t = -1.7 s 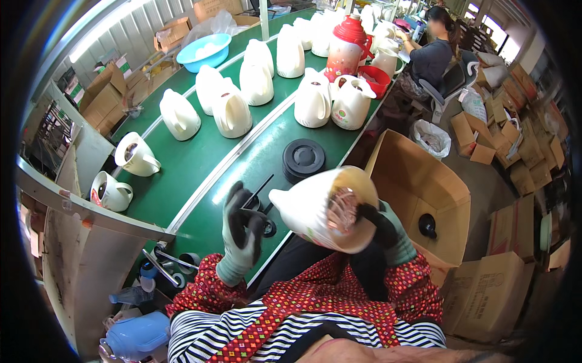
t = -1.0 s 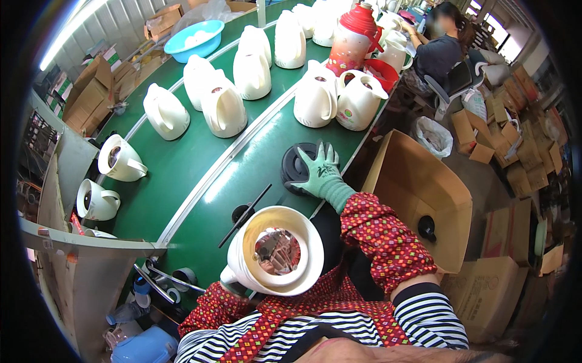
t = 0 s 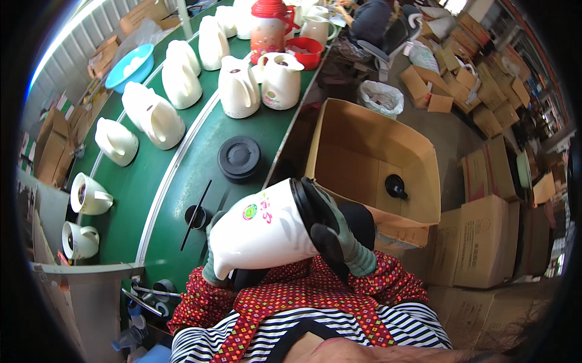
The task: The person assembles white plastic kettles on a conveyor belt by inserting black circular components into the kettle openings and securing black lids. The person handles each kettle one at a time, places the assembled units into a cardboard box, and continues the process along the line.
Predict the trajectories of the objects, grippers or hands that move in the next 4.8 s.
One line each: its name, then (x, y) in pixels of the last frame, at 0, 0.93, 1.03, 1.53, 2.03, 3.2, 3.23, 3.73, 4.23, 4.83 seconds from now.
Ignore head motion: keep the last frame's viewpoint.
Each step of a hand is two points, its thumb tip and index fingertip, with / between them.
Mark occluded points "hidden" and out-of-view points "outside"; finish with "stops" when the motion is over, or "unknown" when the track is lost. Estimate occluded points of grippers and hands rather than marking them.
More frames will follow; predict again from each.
white plastic kettle: (264, 227) (269, 229) (272, 228) (262, 237) (278, 225) (286, 240) (287, 241) (286, 236) (280, 247) (294, 243)
round black plastic base cap: (312, 213) (322, 224) (323, 219) (312, 237) (333, 222) hidden hidden hidden hidden hidden
left hand: (241, 225)/(244, 216) (229, 222)/(233, 204) (238, 224)/(241, 205) (246, 244)/(245, 228) (248, 223)/(245, 207) (272, 268)/(289, 242) (273, 269)/(290, 243) (281, 265)/(280, 231) (272, 277)/(282, 247) (295, 281)/(272, 230)
right hand: (312, 227)/(306, 184) (324, 253)/(319, 193) (322, 247)/(323, 191) (319, 282)/(309, 215) (327, 226)/(326, 187) (298, 269)/(286, 243) (299, 268)/(287, 242) (319, 268)/(326, 219) (295, 280)/(290, 256) (340, 233)/(325, 217)

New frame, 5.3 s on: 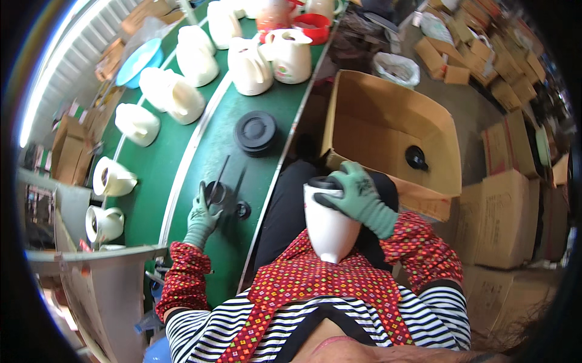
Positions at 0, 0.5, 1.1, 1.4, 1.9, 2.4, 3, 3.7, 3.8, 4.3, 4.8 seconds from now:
white plastic kettle: (331, 222) (349, 175) (349, 175) (349, 175) (349, 175) (349, 175) (321, 169) (154, 133) (159, 127) stops
white plastic kettle: (114, 178) (114, 178) (114, 178) (114, 178) (114, 178) (114, 178) (114, 178) (114, 178) (114, 178) (109, 180) (149, 177)
round black plastic base cap: (325, 185) (332, 157) (354, 168) (363, 172) (333, 181) (326, 174) hidden hidden hidden hidden hidden
black T-handle socket wrench: (216, 192) (283, 144) (305, 152) (316, 156) (332, 163) (327, 154) (221, 189) stops
left hand: (221, 211)/(203, 182) (265, 166)/(265, 146) (371, 159)/(382, 144) (365, 155)/(374, 129) (323, 144)/(327, 141) (310, 138)/(314, 139) (230, 203)/(209, 183) (156, 139)/(158, 148) (158, 136)/(153, 145) (120, 185)/(107, 184) (172, 213)/(159, 207)
right hand: (324, 194)/(336, 181) (340, 153)/(327, 128) (327, 145)/(320, 152) (335, 164)/(325, 154) (349, 175)/(348, 144) (350, 180)/(345, 141) (357, 125)/(349, 130) (289, 150)/(277, 152) (303, 151)/(291, 154) (294, 160)/(285, 164) (181, 175)/(197, 145)

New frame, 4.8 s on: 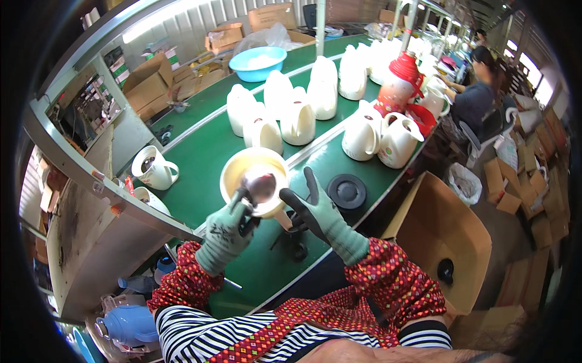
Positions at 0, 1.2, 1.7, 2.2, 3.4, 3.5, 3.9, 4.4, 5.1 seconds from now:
white plastic kettle: (256, 182) (302, 259) (332, 271) (347, 288) (361, 266) (369, 266) (356, 262) (353, 266) (364, 272)
round black plastic base cap: (346, 191) (340, 190) (383, 221) (388, 247) (406, 275) (409, 275) (404, 274) (396, 281) hidden
left hand: (254, 221)/(248, 210) (307, 252)/(317, 246) (322, 262)/(332, 252) (337, 274)/(347, 265) (337, 255)/(342, 243) (342, 250)/(343, 233) (326, 248)/(335, 236) (331, 252)/(336, 246) (353, 252)/(357, 237)
right hand: (287, 199)/(303, 180) (328, 205)/(337, 177) (390, 220)/(387, 204) (402, 244)/(380, 232) (400, 290)/(418, 246) (409, 272)/(412, 241) (391, 303)/(413, 252) (387, 304)/(405, 256) (389, 275)/(392, 257)

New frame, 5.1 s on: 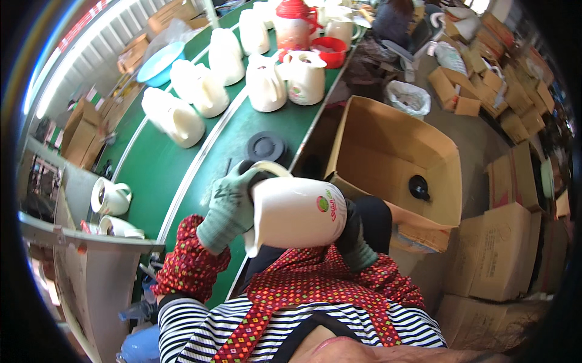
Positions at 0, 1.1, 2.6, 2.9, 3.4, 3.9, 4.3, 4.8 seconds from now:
white plastic kettle: (296, 212) (298, 223) (294, 205) (300, 213) (165, 173) (141, 144) (144, 139) (144, 139)
white plastic kettle: (111, 197) (111, 197) (111, 197) (111, 197) (111, 197) (111, 197) (108, 195) (134, 181)
left hand: (267, 195)/(265, 180) (285, 250)/(297, 220) (245, 201)/(257, 185) (268, 218)/(244, 185) (164, 181)/(131, 166) (143, 135)/(121, 135) (120, 189)/(113, 195) (143, 189)/(136, 183)
right hand: (333, 208)/(330, 189) (311, 250)/(297, 224) (346, 202)/(344, 172) (330, 210)/(326, 192) (276, 200)/(274, 186) (273, 224)/(267, 210) (273, 224)/(268, 210) (221, 200)/(224, 166)

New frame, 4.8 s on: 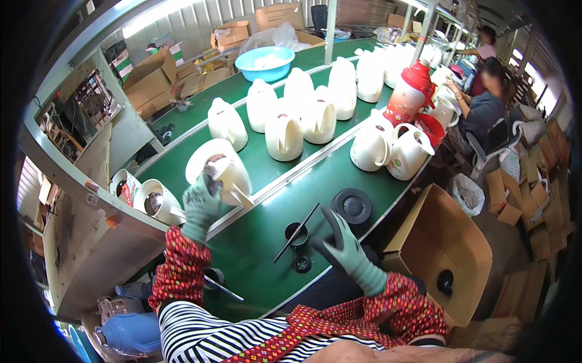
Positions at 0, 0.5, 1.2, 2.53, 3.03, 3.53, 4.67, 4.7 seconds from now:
white plastic kettle: (219, 172) (347, 248) (326, 294) (375, 287) (396, 293) (383, 293) stops
round black plastic base cap: (352, 206) (352, 206) (351, 207) (398, 281) (412, 285) hidden hidden hidden
left hand: (220, 183)/(214, 172) (308, 275)/(311, 251) (320, 288)/(331, 272) (339, 258)/(345, 250) (353, 258)/(358, 244) (359, 264)/(373, 247) (351, 266)/(354, 248) (351, 266)/(354, 246)
right hand: (315, 243)/(328, 210) (364, 249)/(356, 235) (341, 223)/(350, 197) (408, 270)/(391, 260) (422, 280)/(409, 257) (392, 281)/(389, 267) (394, 299)/(409, 274) (389, 305)/(411, 276)

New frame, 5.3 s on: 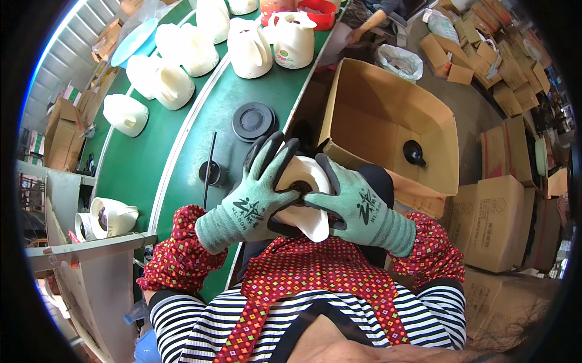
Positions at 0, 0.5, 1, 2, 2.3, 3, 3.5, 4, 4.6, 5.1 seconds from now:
white plastic kettle: (302, 195) (311, 198) (318, 189) (336, 182) (336, 182) (336, 182) (323, 195) (307, 163) (149, 118) (147, 122)
round black plastic base cap: hidden hidden hidden (331, 164) (340, 165) (318, 188) (321, 175) hidden hidden hidden
black T-handle socket wrench: (210, 172) (210, 172) (210, 172) (301, 139) (333, 140) (325, 160) (284, 148) (204, 176) stops
left hand: (291, 228)/(302, 190) (299, 226)/(307, 189) (307, 238)/(273, 175) (280, 160)/(279, 139) (331, 135)/(336, 106) (312, 137)/(319, 137) (262, 152)/(260, 155) (222, 198)/(197, 176) (155, 123)/(157, 130) (122, 201)/(101, 212)
right hand: (324, 223)/(307, 195) (326, 222)/(311, 198) (361, 174)/(363, 164) (312, 135)/(301, 113) (321, 138)/(324, 141) (344, 179)/(345, 142) (337, 213)/(332, 161) (347, 116)/(336, 122) (274, 150)/(264, 152) (285, 170)/(273, 173)

